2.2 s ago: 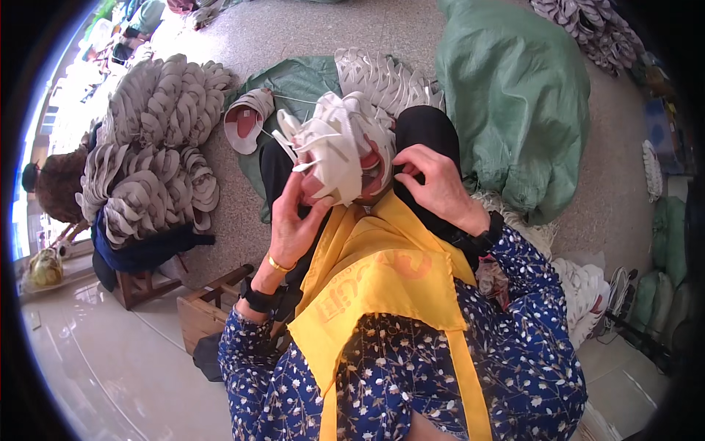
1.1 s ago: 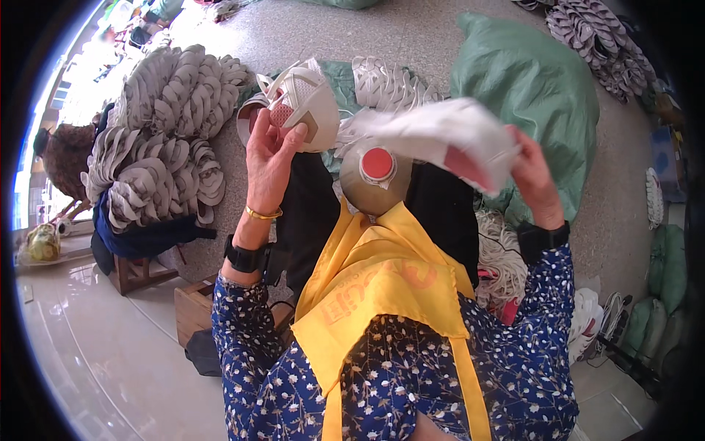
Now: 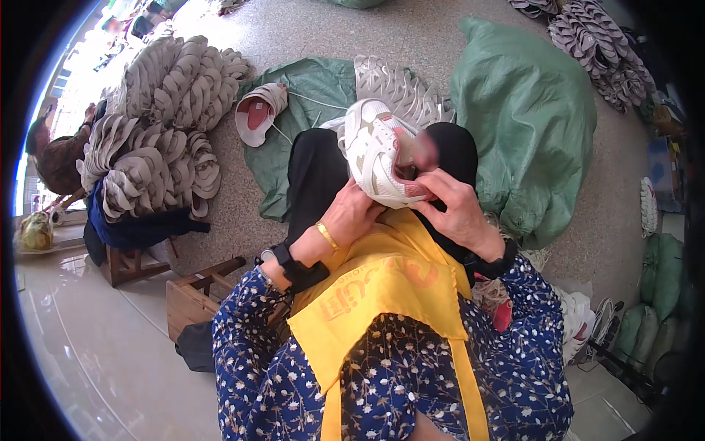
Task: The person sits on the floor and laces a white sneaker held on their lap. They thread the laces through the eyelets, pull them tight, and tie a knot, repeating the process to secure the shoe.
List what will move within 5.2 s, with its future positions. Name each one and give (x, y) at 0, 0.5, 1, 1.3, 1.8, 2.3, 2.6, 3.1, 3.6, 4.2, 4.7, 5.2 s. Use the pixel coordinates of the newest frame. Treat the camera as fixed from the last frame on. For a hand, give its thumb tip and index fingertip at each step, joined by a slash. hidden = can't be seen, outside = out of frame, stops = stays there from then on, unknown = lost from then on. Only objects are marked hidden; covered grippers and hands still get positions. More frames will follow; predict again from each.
white and pink sneaker upper: (382, 154) (377, 150) (374, 147) (376, 149) (371, 158) (368, 157) (365, 157) (366, 156) (374, 150) stops
flat white shoelace: hidden hidden hidden hidden hidden hidden hidden (488, 240) (480, 185) (458, 163) (456, 167) (386, 162)
left hand: (384, 203)/(394, 184) (363, 191)/(354, 180) (355, 181)/(352, 173) (351, 182)/(350, 176) (348, 189)/(347, 184) (345, 190)/(342, 183) (344, 186)/(343, 181) (345, 185)/(344, 179) (401, 176)/(404, 167) (391, 153)/(386, 173) (364, 153)/(358, 171) (387, 169)/(382, 174)
right hand: (416, 203)/(414, 187) (398, 202)/(402, 191) (394, 206)/(389, 196) (392, 213)/(379, 201) (470, 233)/(466, 226) (474, 265)/(477, 260) (482, 247)/(482, 242) (488, 239)/(486, 241) (487, 190)/(482, 195) (499, 163)/(498, 166) (539, 179)/(541, 182) (396, 170)/(392, 166)

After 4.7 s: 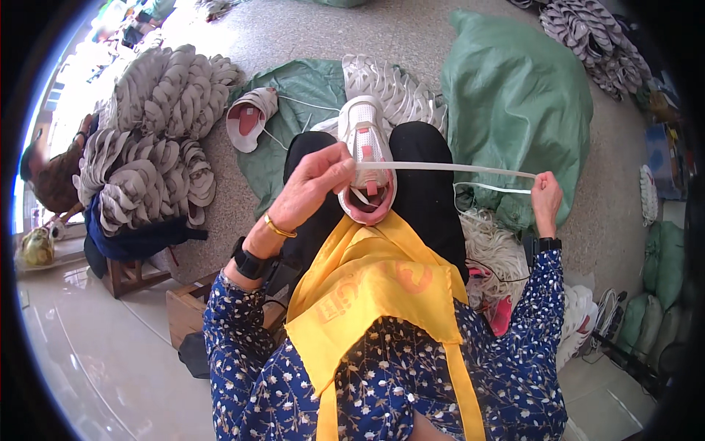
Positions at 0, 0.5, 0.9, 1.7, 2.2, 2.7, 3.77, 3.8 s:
white and pink sneaker upper: (366, 158) (366, 158) (368, 164) (371, 172) stops
flat white shoelace: (452, 168) (377, 167) (380, 143) (382, 135) stops
left hand: (353, 160)/(348, 179) (379, 174)/(373, 179) (356, 142)/(345, 136) (371, 138)/(352, 136) stops
right hand: (537, 175)/(539, 178) (388, 175)/(384, 170) (384, 144)/(388, 142) (387, 135)/(391, 135) (390, 136)/(392, 137) (390, 137)/(392, 136) (388, 131)/(389, 133) (388, 131)/(389, 132)

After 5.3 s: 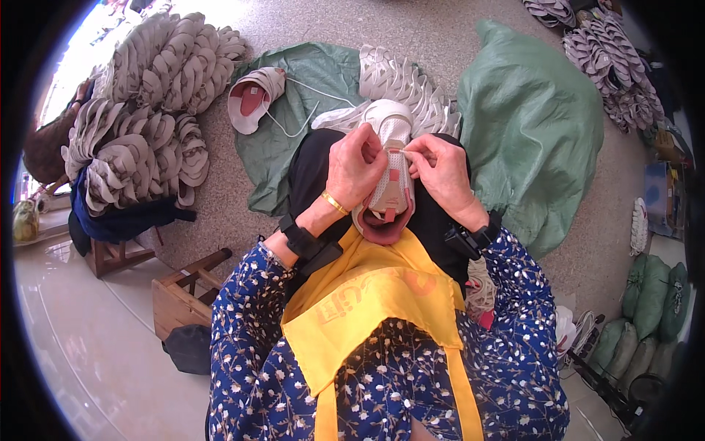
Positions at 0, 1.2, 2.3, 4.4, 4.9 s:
flat white shoelace: (403, 151) (397, 151) (399, 152) (401, 149) (374, 146)
left hand: (381, 151)/(373, 148) (382, 155)/(375, 151) (378, 149)/(374, 148) (361, 148)/(354, 145) (308, 135)/(306, 135)

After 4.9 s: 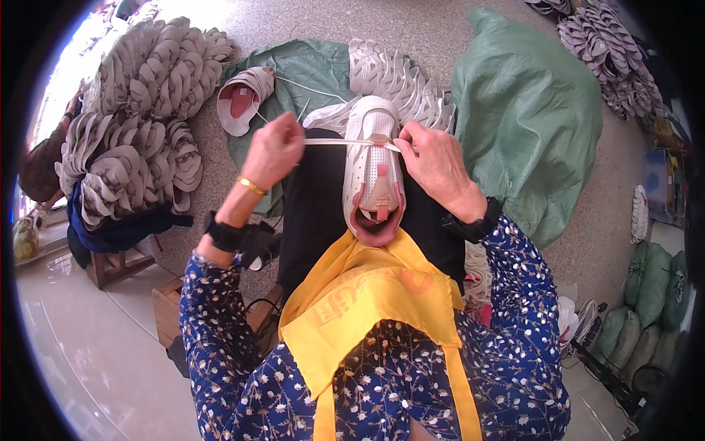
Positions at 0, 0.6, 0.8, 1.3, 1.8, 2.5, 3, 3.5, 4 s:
flat white shoelace: (363, 142) (378, 142) (378, 140) (381, 137) (377, 134) (378, 135) (376, 132) (364, 133) (357, 131)
left hand: (296, 135)/(294, 135) (285, 172)/(279, 166) (281, 173)/(274, 168) (274, 174)/(267, 174) (273, 178)/(269, 178) (270, 166)/(265, 160) (226, 158)/(226, 149) (169, 179)/(165, 179) (145, 186)/(142, 184)
right hand: (398, 139)/(407, 139) (465, 139)/(463, 133) (478, 140)/(476, 136) (509, 153)/(505, 145) (507, 155)/(504, 147) (518, 155)/(514, 148) (521, 160)/(517, 155) (535, 161)/(531, 154) (559, 177)/(557, 169)

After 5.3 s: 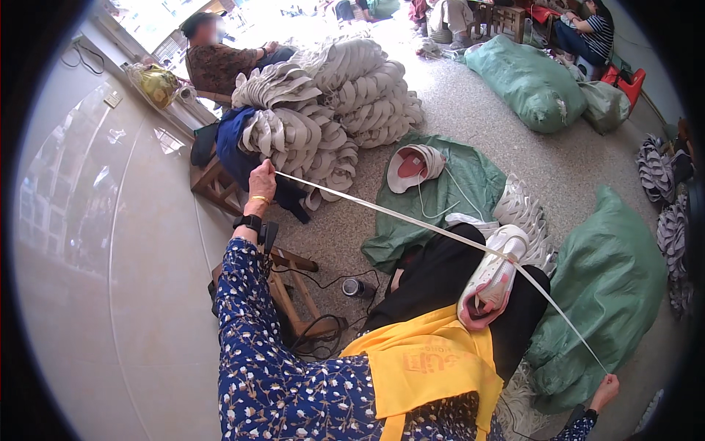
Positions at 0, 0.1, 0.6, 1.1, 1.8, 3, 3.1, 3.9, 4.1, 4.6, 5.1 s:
flat white shoelace: (490, 251) (490, 252) (494, 252) (506, 259) (505, 259) (503, 259) (504, 258) (507, 265) (507, 262) stops
left hand: (271, 170)/(270, 169) (278, 172)/(277, 171) (304, 130)/(302, 131) (442, 277)/(435, 278) (478, 255)/(477, 250) (493, 246)/(488, 245) (492, 247)/(488, 245) (490, 258)/(488, 255) (494, 259)/(489, 252) (494, 257)/(494, 244) (501, 265)/(496, 249)
right hand: (609, 375)/(608, 375) (610, 371)/(609, 373) (624, 342)/(619, 349) (548, 331)/(543, 332) (523, 270)/(522, 266) (514, 270)/(515, 266) (514, 270)/(515, 267) (512, 271)/(517, 273) (515, 272)/(518, 270) (521, 268)/(524, 268) (512, 274)/(518, 268)

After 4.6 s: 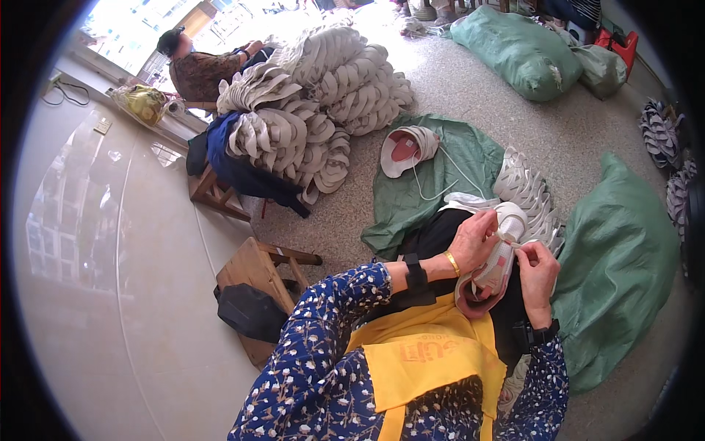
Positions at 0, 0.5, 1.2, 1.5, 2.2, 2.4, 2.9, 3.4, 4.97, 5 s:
left hand: (493, 240)/(492, 228) (501, 248)/(494, 232) (506, 246)/(496, 228) (504, 245)/(494, 230) (506, 250)/(497, 232) (508, 249)/(498, 231) (507, 248)/(499, 229) (500, 257)/(500, 233) (494, 249)/(494, 232) (493, 248)/(493, 231)
right hand: (521, 250)/(524, 250) (512, 257)/(517, 250) (518, 252)/(516, 248) (519, 253)/(517, 244) (520, 252)/(520, 247) (521, 253)/(518, 246) (517, 253)/(515, 247) (515, 250)/(515, 246) (502, 253)/(503, 248) (502, 251)/(503, 247)

